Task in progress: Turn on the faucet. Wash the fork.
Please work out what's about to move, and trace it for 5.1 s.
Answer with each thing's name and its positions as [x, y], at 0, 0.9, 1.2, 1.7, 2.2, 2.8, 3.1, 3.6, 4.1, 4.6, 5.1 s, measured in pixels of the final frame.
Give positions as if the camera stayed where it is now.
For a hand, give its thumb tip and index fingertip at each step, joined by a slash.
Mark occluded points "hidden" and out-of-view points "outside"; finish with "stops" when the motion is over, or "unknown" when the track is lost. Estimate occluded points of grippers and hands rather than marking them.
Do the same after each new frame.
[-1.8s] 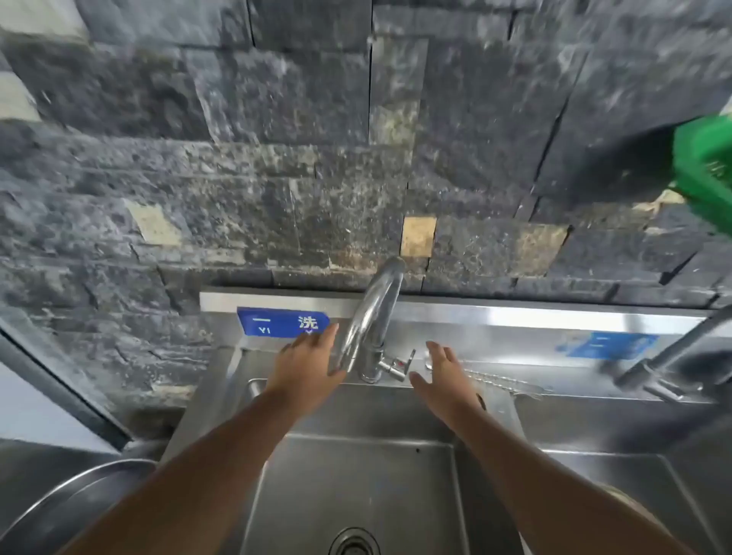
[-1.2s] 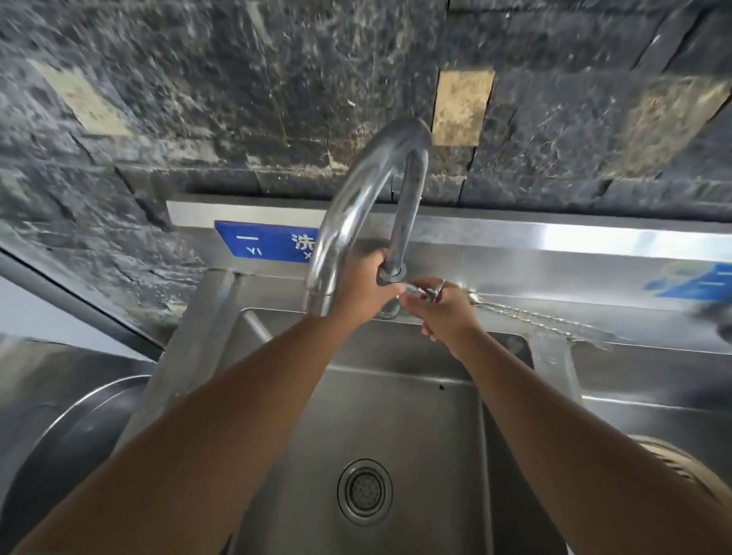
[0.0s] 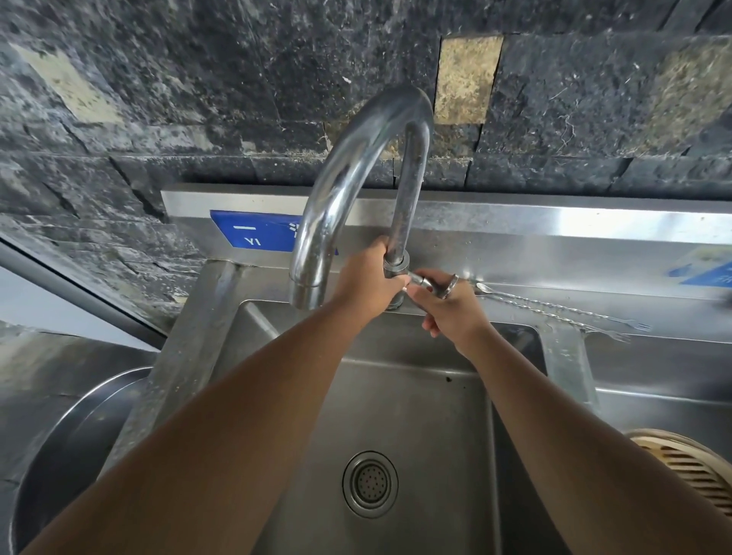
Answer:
twisted steel bar spoon with fork end: [549, 315] [549, 315] [549, 315] [549, 315] [549, 315] [530, 307] [530, 310] [536, 332] [413, 387] [350, 442] [346, 467]
left hand: [408, 278]/[397, 256] [409, 278]/[397, 258] [408, 278]/[397, 258] [407, 277]/[398, 257] [409, 299]/[389, 273] [480, 355]/[477, 304] [471, 372]/[486, 313] [477, 373]/[477, 315] [405, 399]/[400, 389] [318, 416]/[330, 420] [319, 436]/[328, 454]
right hand: [409, 284]/[408, 275] [410, 284]/[409, 275] [410, 285]/[408, 275] [409, 285]/[408, 276] [445, 322]/[457, 287] [558, 315]/[549, 305] [563, 310]/[551, 305] [576, 345]/[564, 335] [440, 441]/[441, 425] [344, 454]/[346, 468] [324, 392]/[306, 359]

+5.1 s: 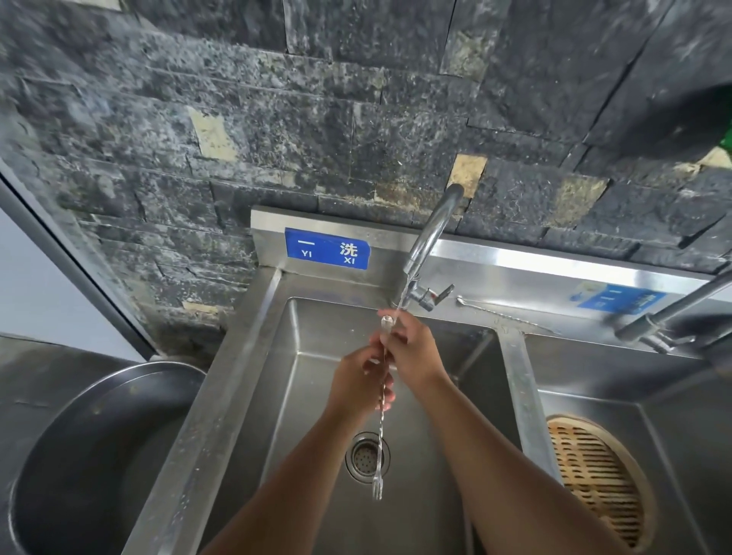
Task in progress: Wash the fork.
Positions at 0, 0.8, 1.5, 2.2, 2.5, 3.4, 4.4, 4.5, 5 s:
twisted steel bar spoon with fork end: [382, 403] [382, 393] [398, 361] [394, 329] [395, 318] [379, 374] [381, 390] [382, 386] [387, 368]
left hand: [384, 362]/[395, 367] [393, 356]/[402, 355] [405, 299]/[414, 317] [394, 331]/[399, 350] [387, 342]/[393, 362] [389, 317]/[403, 328] [396, 334]/[403, 341] [395, 334]/[405, 337] [383, 377]/[396, 374]
right hand: [386, 338]/[377, 317] [399, 311]/[386, 314] [408, 289]/[392, 297] [402, 268]/[394, 272] [407, 257]/[398, 258] [397, 293]/[383, 308] [395, 305]/[391, 303] [400, 297]/[391, 301] [419, 291]/[397, 299]

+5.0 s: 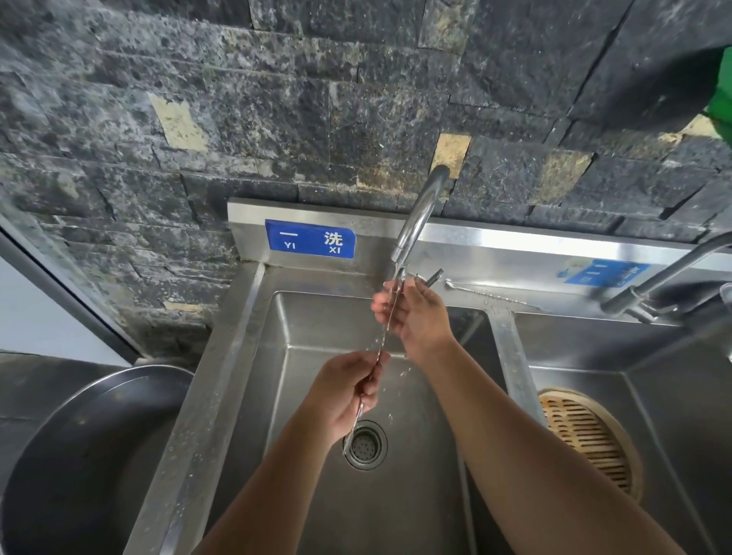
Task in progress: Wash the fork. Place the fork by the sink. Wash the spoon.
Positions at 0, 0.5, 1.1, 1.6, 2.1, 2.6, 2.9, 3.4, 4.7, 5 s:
twisted steel bar spoon with fork end: [379, 358] [459, 356] [536, 359] [524, 351] [519, 352] [520, 351] [525, 348] [523, 357] stops
twisted steel bar spoon with fork end: [492, 295] [492, 295] [492, 295] [492, 295] [492, 295] [492, 295] [492, 295] [483, 294] [403, 373] [377, 393]
left hand: [375, 368]/[388, 365] [456, 379]/[466, 375] [535, 371]/[547, 373] [517, 354]/[522, 359] [517, 353]/[517, 354] [519, 355]/[515, 354] [519, 341]/[513, 349] [473, 327]/[466, 291] [399, 334]/[402, 335] [378, 351]/[383, 358]
right hand: [408, 278]/[385, 287] [463, 330]/[451, 323] [524, 335]/[526, 340] [518, 329]/[521, 333] [512, 325]/[511, 327] [512, 325]/[515, 326] [516, 319]/[516, 327] [499, 296]/[490, 286] [405, 354]/[404, 349] [387, 332]/[383, 322]

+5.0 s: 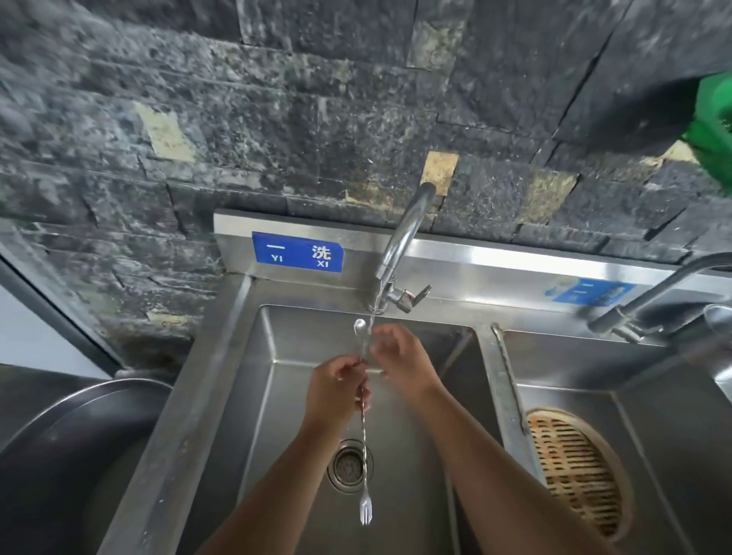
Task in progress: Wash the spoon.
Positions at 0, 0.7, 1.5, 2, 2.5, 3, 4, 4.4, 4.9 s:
twisted steel bar spoon with fork end: [363, 414] [346, 444] [354, 425] [356, 413] [364, 358] [363, 385] [368, 332] [373, 319] [379, 301]
left hand: [364, 370]/[370, 377] [360, 385]/[371, 389] [362, 371]/[378, 370] [370, 361]/[376, 365] [363, 356]/[371, 361] [370, 323]/[382, 341] [362, 351]/[370, 373] [363, 357]/[372, 379] [363, 354]/[377, 359]
right hand: [374, 350]/[370, 340] [362, 350]/[352, 346] [374, 328]/[360, 335] [368, 338]/[363, 323] [375, 308]/[358, 322] [373, 307]/[363, 316] [375, 272]/[366, 277] [390, 250]/[379, 251] [397, 221]/[386, 223]

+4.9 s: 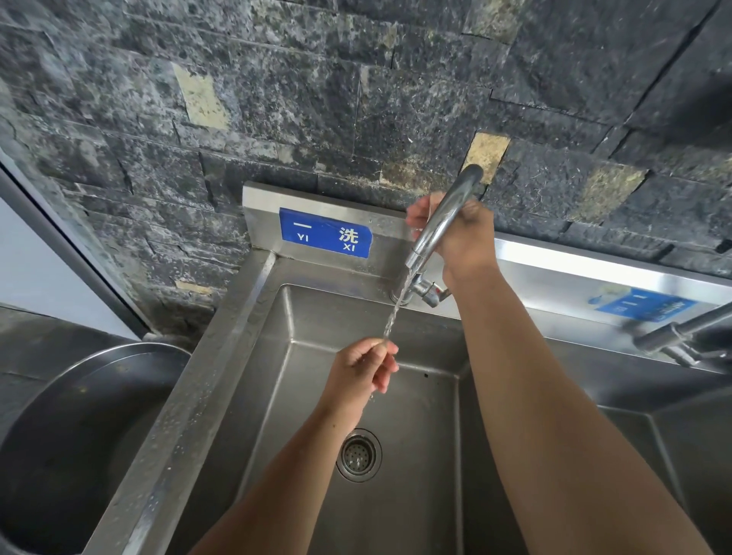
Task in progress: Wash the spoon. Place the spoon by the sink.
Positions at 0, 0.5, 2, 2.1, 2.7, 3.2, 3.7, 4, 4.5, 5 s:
twisted steel bar spoon with fork end: [404, 292] [391, 334] [546, 395] [549, 392] [525, 382] [522, 385] [519, 385] [519, 384] [516, 370] [516, 370]
left hand: [381, 346]/[396, 353] [380, 381]/[385, 400] [550, 434]/[550, 432] [553, 433]/[554, 429] [533, 426]/[530, 418] [531, 431]/[526, 415] [529, 428]/[523, 412] [526, 427]/[521, 412] [515, 415]/[506, 401] [419, 321]/[413, 300]
right hand: [432, 205]/[420, 206] [414, 260]/[399, 263] [544, 325]/[544, 331] [544, 322]/[546, 331] [513, 328]/[517, 328] [514, 328]/[513, 328] [509, 325]/[510, 324] [511, 325]/[511, 325] [512, 319]/[509, 311] [444, 304]/[458, 282]

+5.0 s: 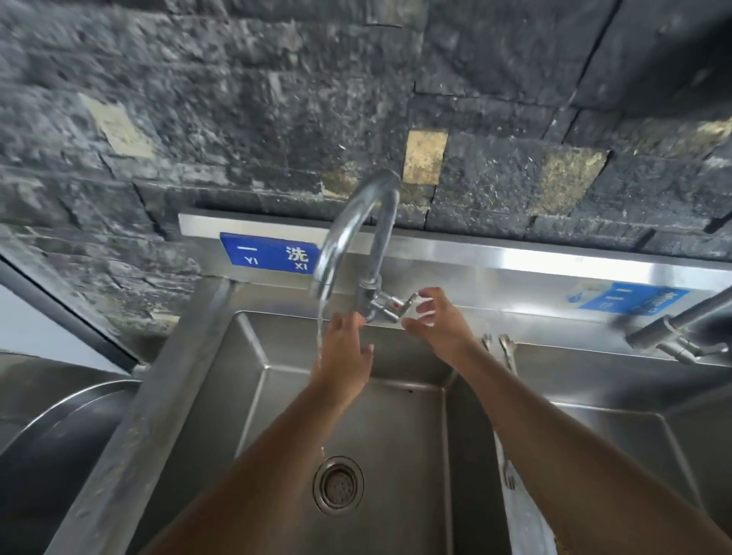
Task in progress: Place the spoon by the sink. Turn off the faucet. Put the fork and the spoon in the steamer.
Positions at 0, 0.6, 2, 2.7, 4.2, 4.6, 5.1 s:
twisted steel bar spoon with fork end: [510, 359] [510, 359] [510, 359] [510, 359] [510, 359] [510, 359] [512, 398]
left hand: [371, 345]/[364, 322] [381, 286]/[371, 268] [380, 292]/[371, 271] [380, 294]/[371, 276] [524, 471]/[474, 431] [552, 509]/[500, 460] [546, 499]/[497, 457]
right hand: [401, 322]/[417, 295] [389, 317]/[393, 303] [388, 313]/[397, 303] [387, 313]/[398, 303] [558, 419]/[550, 425] [531, 412]/[536, 423] [517, 396]/[535, 412]

